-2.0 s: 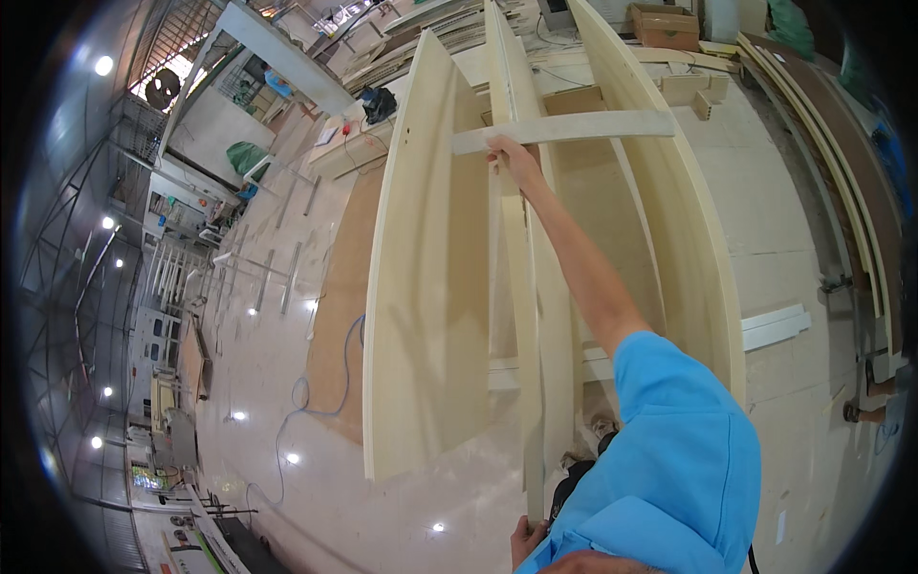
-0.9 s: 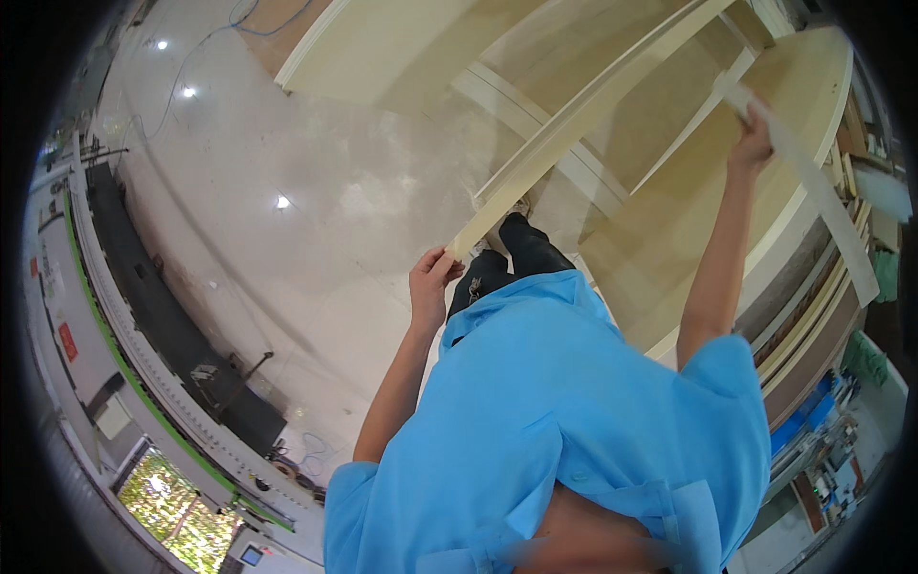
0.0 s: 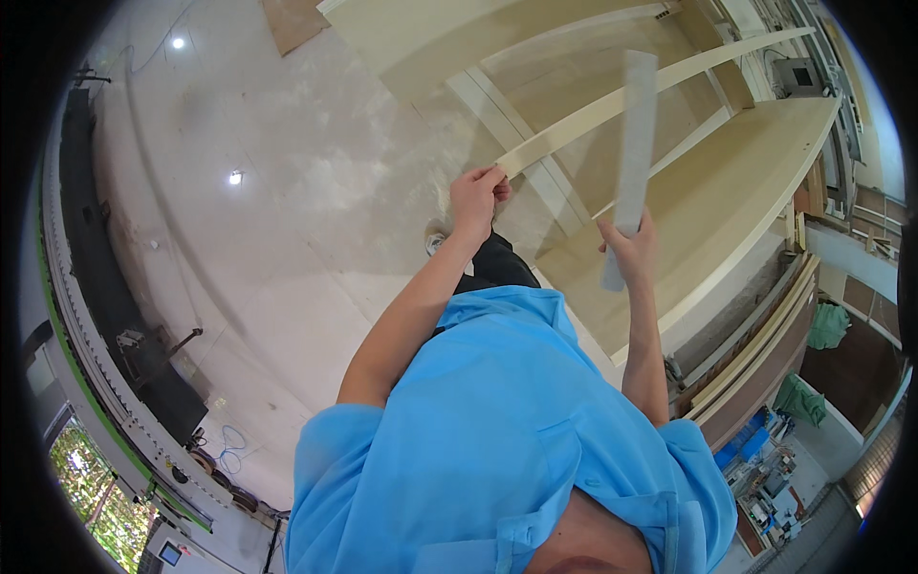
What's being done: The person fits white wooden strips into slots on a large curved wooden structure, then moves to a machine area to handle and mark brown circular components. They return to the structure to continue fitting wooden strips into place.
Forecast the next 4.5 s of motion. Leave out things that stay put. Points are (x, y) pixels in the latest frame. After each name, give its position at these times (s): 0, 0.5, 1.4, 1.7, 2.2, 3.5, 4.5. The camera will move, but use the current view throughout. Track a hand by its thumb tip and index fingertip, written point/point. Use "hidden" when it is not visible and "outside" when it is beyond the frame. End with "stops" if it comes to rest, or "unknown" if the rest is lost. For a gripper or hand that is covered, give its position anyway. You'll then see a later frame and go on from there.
short white wooden strip: (635, 161) (599, 155) (577, 167) (570, 157) (562, 162) (571, 155) (625, 90)
long cream edge-banding strip: (660, 79) (655, 81) (648, 92) (644, 79) (645, 83) (652, 84) (683, 68)
left hand: (499, 168)/(504, 173) (505, 166)/(511, 169) (505, 176)/(511, 178) (500, 168)/(505, 172) (501, 171)/(506, 174) (498, 159)/(498, 174) (540, 122)/(529, 115)
right hand: (602, 220)/(617, 209) (584, 222)/(599, 204) (569, 236)/(584, 212) (566, 218)/(583, 200) (561, 216)/(578, 200) (569, 212)/(587, 197) (643, 158)/(657, 132)

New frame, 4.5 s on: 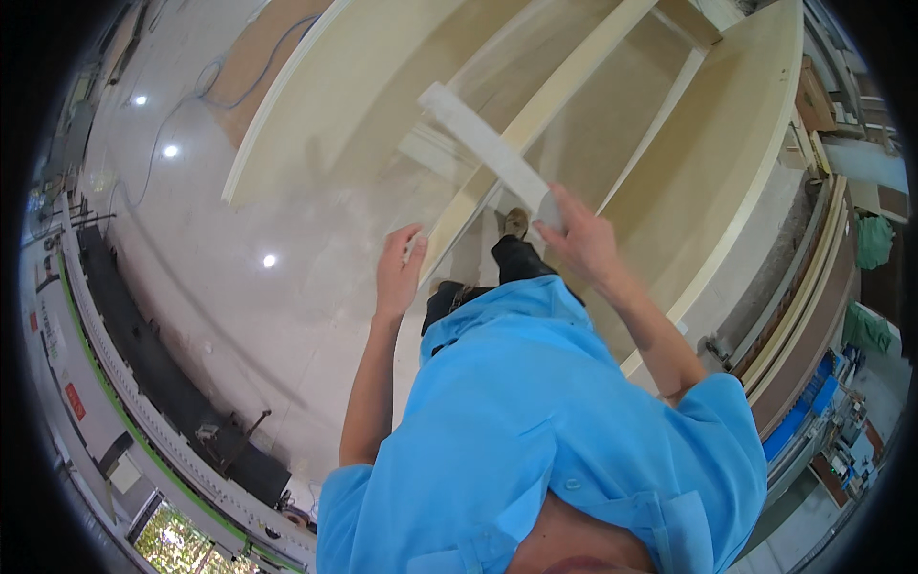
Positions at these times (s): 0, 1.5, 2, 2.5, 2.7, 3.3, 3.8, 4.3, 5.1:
short white wooden strip: (498, 155) (485, 224) (518, 170) (586, 76) (597, 63) (640, 15) outside outside outside
long cream edge-banding strip: (567, 80) (572, 103) (588, 84) (619, 42) (623, 36) (641, 4) outside outside outside
left hand: (420, 239)/(417, 227) (434, 272)/(440, 256) (456, 237)/(455, 225) (537, 119)/(533, 115) (563, 87)/(556, 87) (605, 27)/(586, 35) outside/(619, 2) outside outside
right hand: (540, 226)/(552, 184) (545, 270)/(540, 225) (563, 235)/(569, 193) (620, 152)/(633, 116) (641, 128)/(647, 94) (676, 69)/(679, 46) (695, 37)/(698, 20) (714, 4)/outside outside

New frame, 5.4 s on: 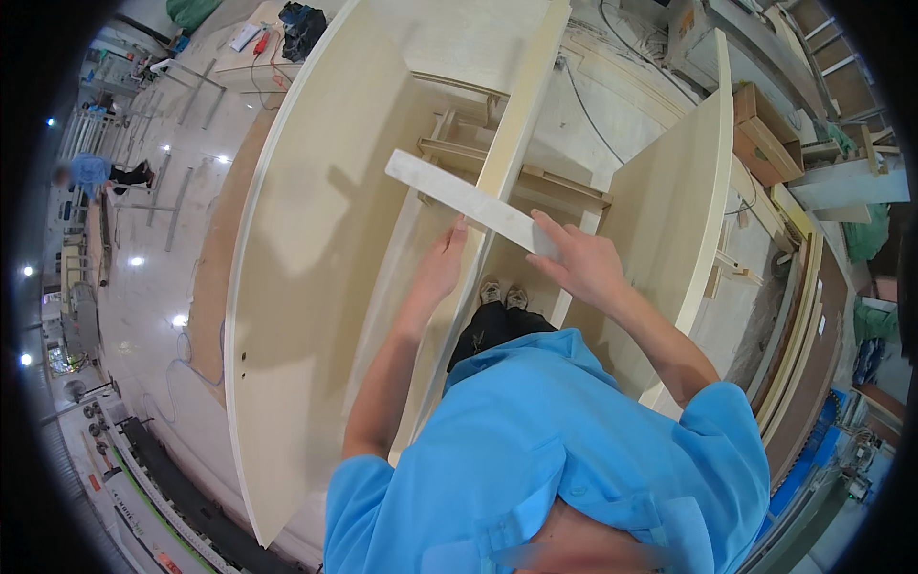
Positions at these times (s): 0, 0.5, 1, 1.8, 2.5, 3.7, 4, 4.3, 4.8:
short white wooden strip: (472, 202) (505, 119) (533, 60) (558, 4) (525, 90) outside outside outside (550, 54)
long cream edge-banding strip: (449, 309) (470, 242) (503, 163) (513, 143) (474, 282) (491, 214) (494, 220) (495, 216) (495, 206)
left hand: (459, 225)/(456, 220) (488, 152)/(488, 150) (518, 81)/(514, 89) (461, 62)/(486, 78) (449, 326)/(436, 315) (499, 239)/(472, 216) stops
right hand: (537, 261)/(539, 212) (560, 183)/(569, 143) (582, 107)/(585, 76) (599, 40)/(607, 25) (563, 132)/(565, 97) outside outside outside (595, 98)/(602, 73)

